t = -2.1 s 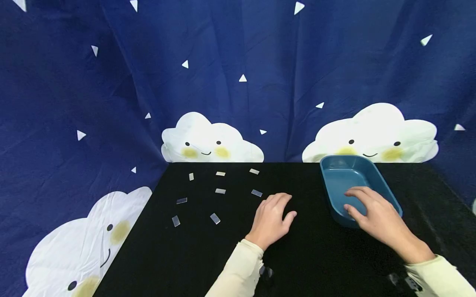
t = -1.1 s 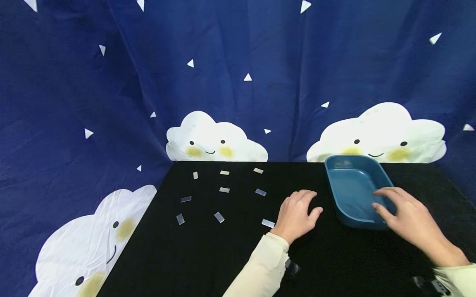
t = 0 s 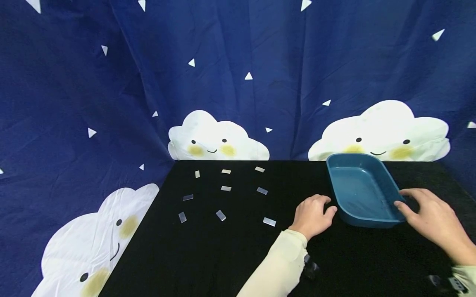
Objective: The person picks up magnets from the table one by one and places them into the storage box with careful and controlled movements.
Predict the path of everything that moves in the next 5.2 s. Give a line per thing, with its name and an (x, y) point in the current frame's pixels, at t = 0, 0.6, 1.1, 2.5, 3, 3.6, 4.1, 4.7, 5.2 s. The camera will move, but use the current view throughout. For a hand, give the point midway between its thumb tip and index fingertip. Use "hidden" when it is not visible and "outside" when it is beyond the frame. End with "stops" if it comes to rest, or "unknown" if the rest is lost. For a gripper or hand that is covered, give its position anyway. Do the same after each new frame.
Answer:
blue plastic storage box: (364, 190) (364, 190) (365, 189) (365, 189) (364, 186) (351, 187) (336, 196) (319, 205) (311, 210)
left hand: (335, 202) (341, 207) (330, 207) (310, 200) (285, 196) (270, 196) (258, 196) (252, 198) (250, 199)
right hand: (402, 198) (413, 203) (408, 202) (407, 202) (406, 200) (393, 200) (376, 208) (357, 221) (348, 227)

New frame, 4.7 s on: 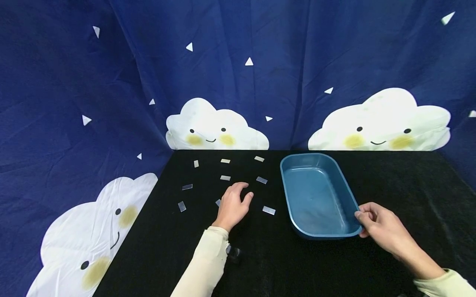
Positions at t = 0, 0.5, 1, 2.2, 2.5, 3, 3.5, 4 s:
blue plastic storage box: (319, 196) (311, 200) stops
left hand: (252, 188) (250, 190) (251, 191) (252, 191) (257, 190) (263, 194) stops
right hand: (357, 211) (348, 217) (345, 221) (352, 199) (346, 192) (337, 191) stops

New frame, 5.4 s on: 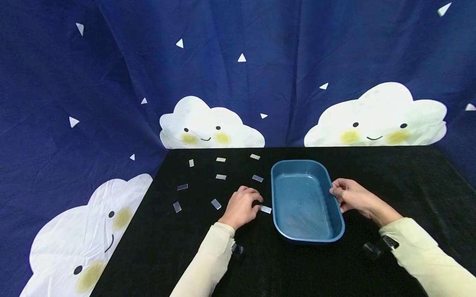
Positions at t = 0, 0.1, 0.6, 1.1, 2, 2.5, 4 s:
small rectangular silver magnet: (266, 210) (266, 210) (266, 209) (266, 208) (260, 202) (254, 187) (280, 174)
left hand: (263, 203) (264, 204) (264, 206) (264, 206) (259, 203) (252, 190) (277, 173)

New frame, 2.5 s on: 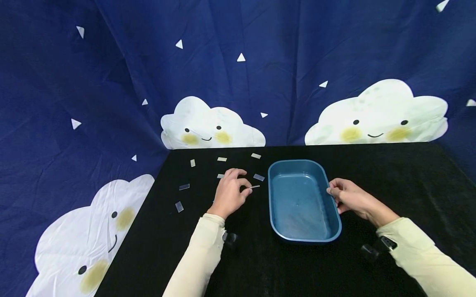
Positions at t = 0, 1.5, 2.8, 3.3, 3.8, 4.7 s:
small rectangular silver magnet: (255, 186) (281, 172) (301, 180) (305, 186) stops
left hand: (253, 189) (278, 172) (298, 181) (301, 186) stops

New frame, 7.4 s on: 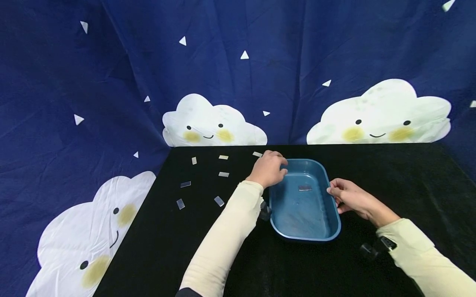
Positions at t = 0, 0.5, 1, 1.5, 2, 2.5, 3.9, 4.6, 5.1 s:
left hand: (288, 167) (268, 167) (263, 174) (259, 173) (261, 172) (260, 173) (258, 178) (252, 175) (252, 174)

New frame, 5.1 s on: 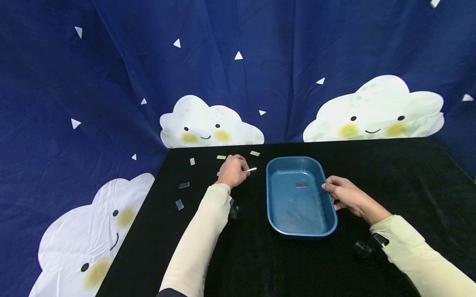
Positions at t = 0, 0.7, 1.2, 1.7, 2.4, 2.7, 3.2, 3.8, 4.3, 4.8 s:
small rectangular silver magnet: (252, 169) (257, 164) (273, 163) (283, 166) (303, 170) (308, 174) (308, 182) (308, 190) stops
left hand: (250, 173) (256, 166) (270, 165) (279, 167) (299, 171) (304, 177) (304, 184) (304, 190) (304, 193) (304, 195)

